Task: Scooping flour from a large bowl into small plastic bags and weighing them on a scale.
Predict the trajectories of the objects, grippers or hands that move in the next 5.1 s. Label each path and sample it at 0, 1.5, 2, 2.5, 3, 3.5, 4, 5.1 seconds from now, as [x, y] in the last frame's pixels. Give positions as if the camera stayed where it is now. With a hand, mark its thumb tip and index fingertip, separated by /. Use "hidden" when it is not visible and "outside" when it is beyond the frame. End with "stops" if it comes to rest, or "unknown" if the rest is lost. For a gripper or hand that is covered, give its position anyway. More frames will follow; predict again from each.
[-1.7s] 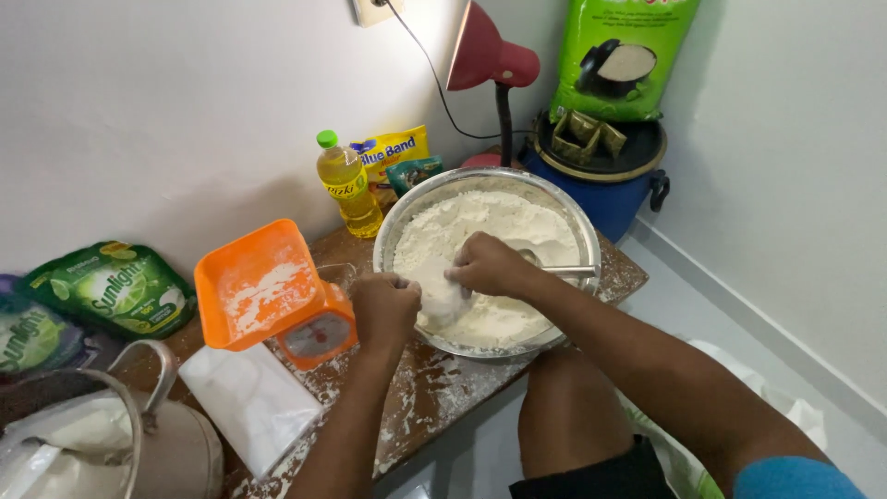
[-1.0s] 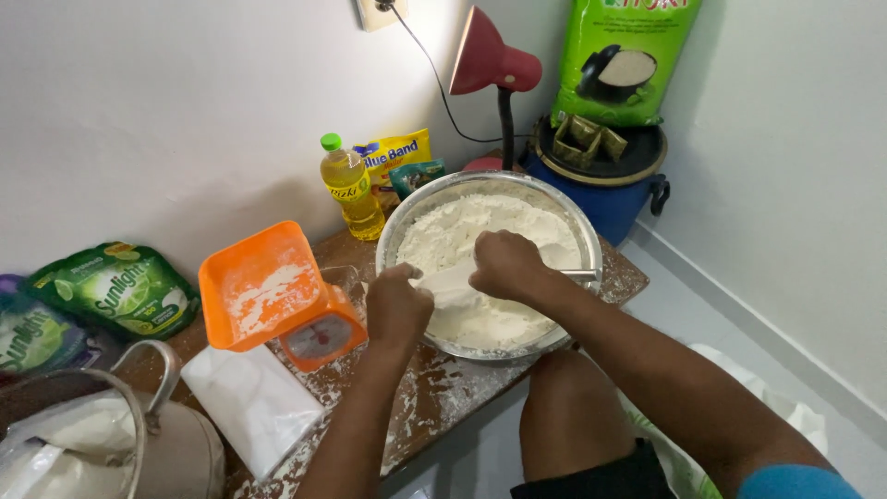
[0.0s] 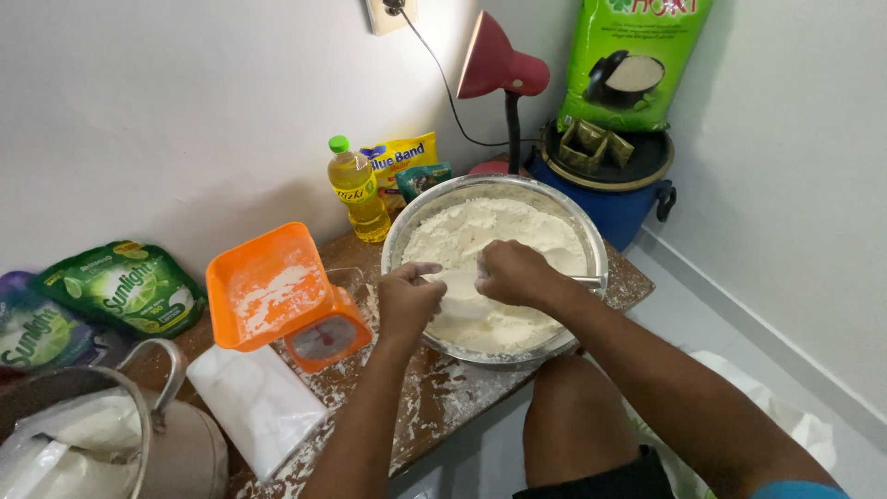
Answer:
small clear plastic bag of flour: [462, 292] [449, 297] [456, 305] [471, 280] [377, 228] [244, 260] [268, 273] [265, 274]
left hand: [438, 290]/[438, 271] [435, 299]/[437, 305] [425, 298]/[433, 298] [442, 277]/[439, 276] [329, 224]/[337, 231] [162, 268]/[187, 284] [190, 283]/[211, 292] [256, 396]/[271, 410]
right hand: [487, 283]/[494, 290] [439, 315]/[447, 302] [464, 314]/[502, 301] [498, 262]/[491, 250] [398, 196]/[391, 187] [257, 221]/[250, 216] [276, 231]/[275, 239] [314, 348]/[323, 356]

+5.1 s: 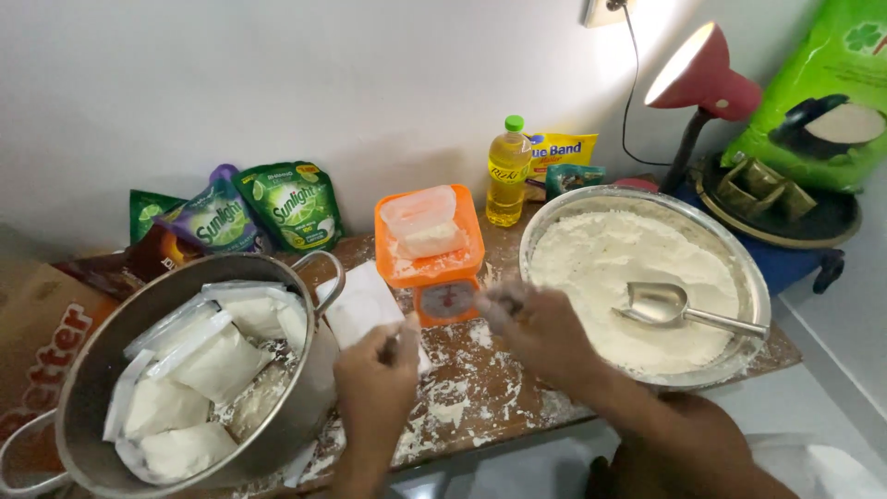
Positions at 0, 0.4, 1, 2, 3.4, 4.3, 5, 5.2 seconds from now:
small clear plastic bag of flour: [423, 225] [423, 225] [423, 225] [423, 225] [420, 225] [486, 183] [595, 280] [580, 307]
left hand: [415, 327]/[421, 344] [463, 456]/[446, 477] [467, 462]/[477, 453] [466, 462]/[474, 455] [390, 212]/[388, 232] [451, 163]/[452, 177] [579, 268]/[577, 279] [562, 297]/[562, 311]
right hand: [480, 302]/[479, 312] [472, 444]/[504, 465] [471, 445]/[481, 463] [466, 437]/[463, 441] [440, 197]/[454, 200] [521, 140]/[525, 160] [633, 265]/[637, 279] [614, 294]/[620, 310]

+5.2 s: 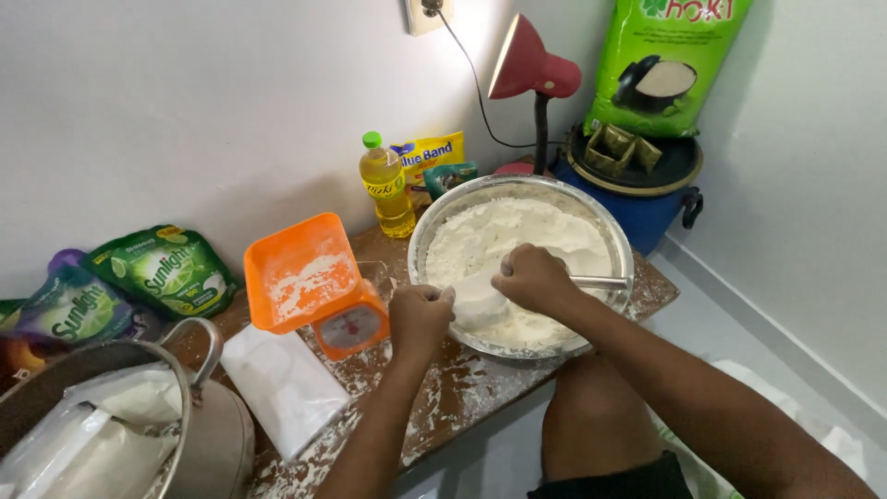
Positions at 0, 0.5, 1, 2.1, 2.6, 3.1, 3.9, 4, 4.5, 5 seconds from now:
small clear plastic bag of flour: [477, 299] [482, 304] [480, 303] [485, 303] [493, 314] [496, 315] [481, 320] [481, 319] [481, 320] [485, 310]
metal scoop: [577, 280] [554, 280] [544, 270] [563, 251] [540, 280] [518, 288] [492, 300] [493, 302] [494, 303] [513, 283]
left hand: [449, 296]/[453, 310] [452, 299]/[455, 311] [450, 296]/[453, 310] [454, 292]/[459, 302] [473, 301]/[473, 318] [475, 297]/[479, 319] [461, 293]/[463, 317] stops
right hand: [499, 280]/[509, 293] [553, 291]/[561, 267] [539, 291]/[555, 279] [576, 248]/[573, 241] [551, 272]/[540, 276] [503, 275]/[505, 266] [470, 278]/[477, 275] [470, 279]/[476, 278] [471, 283]/[477, 279] [514, 264]/[512, 256]

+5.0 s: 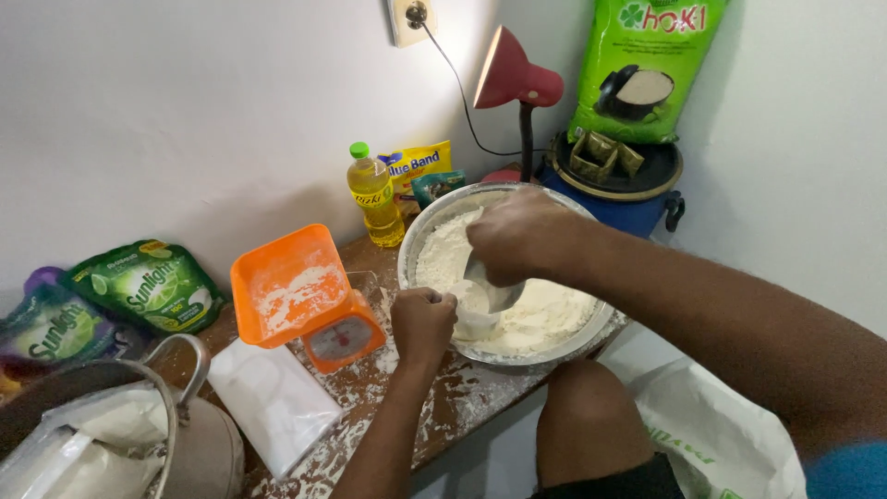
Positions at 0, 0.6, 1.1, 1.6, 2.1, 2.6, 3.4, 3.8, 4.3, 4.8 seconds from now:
metal scoop: [499, 287] [530, 272] [513, 279] stops
left hand: [446, 305]/[451, 320] [444, 307]/[448, 318] [445, 306]/[450, 316] [441, 309]/[437, 306] [451, 309]/[443, 307] [464, 300]/[459, 292] [457, 294]/[455, 289] [466, 309]/[447, 294] [457, 304]/[454, 303] [448, 302]/[452, 293]
right hand: [500, 269]/[498, 261] [536, 281]/[537, 256] [495, 284]/[511, 294] [494, 292]/[496, 289] [484, 296]/[490, 288] [477, 295]/[478, 286] [481, 287]/[486, 281] [489, 287]/[494, 281] [481, 287]/[482, 284] [500, 293]/[496, 281]

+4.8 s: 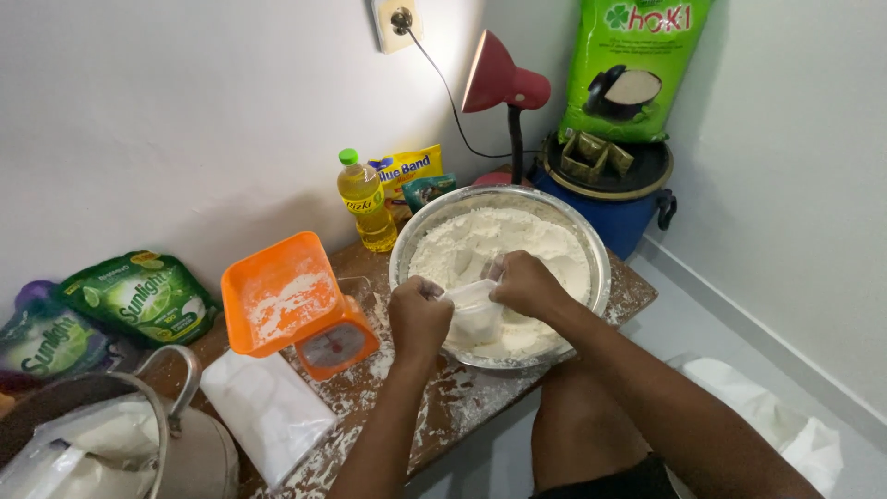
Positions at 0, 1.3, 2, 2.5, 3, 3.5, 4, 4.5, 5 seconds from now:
small clear plastic bag of flour: [473, 312] [486, 281] [464, 252] [324, 208] [240, 261] [257, 281] stops
left hand: [439, 307]/[443, 297] [462, 268]/[459, 265] [434, 238]/[437, 232] [281, 180]/[276, 193] [180, 247]/[188, 249] [206, 281]/[212, 277] [209, 281]/[213, 287] [187, 291]/[180, 284] [298, 498]/outside
right hand: [492, 296]/[487, 284] [507, 260]/[499, 257] [482, 223]/[476, 222] [335, 157]/[333, 167] [245, 214]/[237, 220] [258, 241]/[252, 250] [248, 252]/[252, 251] [244, 245]/[250, 235] [388, 458]/[416, 466]

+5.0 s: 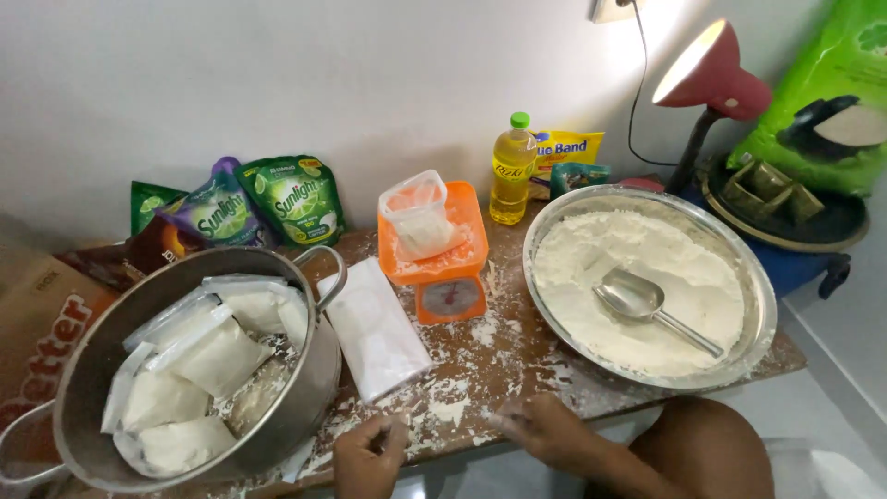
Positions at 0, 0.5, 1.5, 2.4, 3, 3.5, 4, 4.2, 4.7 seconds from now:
small clear plastic bag of flour: [420, 218] [420, 218] [420, 218] [420, 218] [420, 218] [418, 221] [419, 222] [415, 211] [461, 181]
left hand: [401, 423]/[412, 440] [405, 420]/[405, 446] [399, 420]/[409, 442] [393, 420]/[404, 441] [373, 301]/[381, 317] [391, 200]/[385, 214] [373, 207]/[389, 215] [376, 200]/[387, 201] [435, 154]/[439, 163]
right hand: [491, 421]/[518, 439] [469, 433]/[476, 444] [471, 430]/[480, 440] [468, 434]/[472, 435] [478, 265]/[484, 273] [425, 187]/[446, 194] [434, 189]/[442, 190] [428, 172]/[436, 171] [482, 137]/[479, 150]

